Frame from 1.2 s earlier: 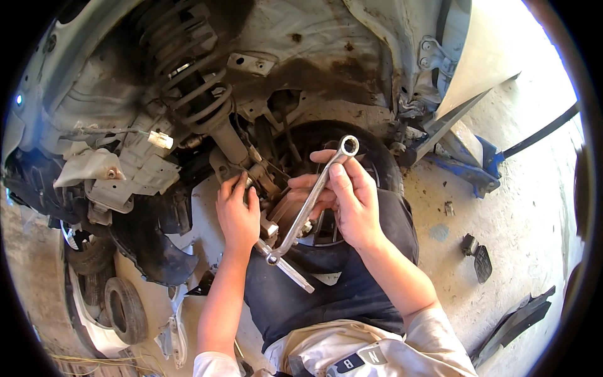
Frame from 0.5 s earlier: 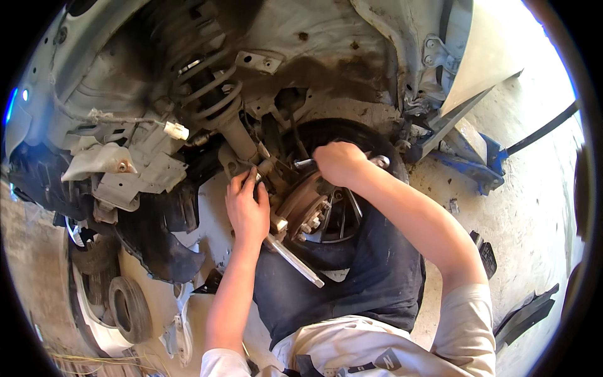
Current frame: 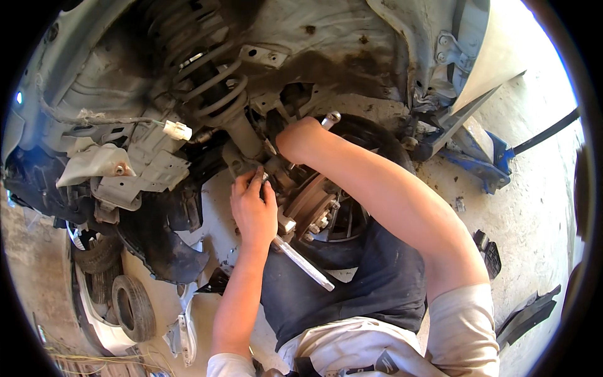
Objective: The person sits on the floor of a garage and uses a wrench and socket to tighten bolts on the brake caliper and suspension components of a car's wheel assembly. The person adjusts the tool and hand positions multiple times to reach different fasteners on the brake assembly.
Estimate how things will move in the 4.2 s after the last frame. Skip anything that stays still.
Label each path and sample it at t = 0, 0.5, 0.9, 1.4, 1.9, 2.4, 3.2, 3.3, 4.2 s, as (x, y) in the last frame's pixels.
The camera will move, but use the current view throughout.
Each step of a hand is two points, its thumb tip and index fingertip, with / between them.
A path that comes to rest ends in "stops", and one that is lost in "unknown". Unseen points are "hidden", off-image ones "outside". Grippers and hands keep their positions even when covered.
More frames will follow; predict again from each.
silver double-ended ring wrench: (312, 141) (329, 158) (330, 163) (330, 159) (331, 162) stops
L-shaped chrome socket wrench: (282, 245) (282, 245) (282, 245) (282, 245) (282, 245) (282, 245) (282, 245) (282, 239) (245, 267)
left hand: (267, 185)/(261, 168) (267, 184)/(262, 168) (265, 185)/(260, 168) (268, 183)/(264, 165) (271, 183)/(266, 165) (265, 185)/(263, 167) (236, 200)/(235, 189) (252, 186)/(248, 177) (219, 221)/(210, 218)
right hand: (300, 157)/(297, 153) (313, 168)/(311, 164) (313, 173)/(312, 170) (315, 174)/(313, 170) (329, 168)/(343, 165) (303, 167)/(338, 157) (301, 235)/(312, 211) (306, 266)/(310, 244) (283, 289)/(290, 286)

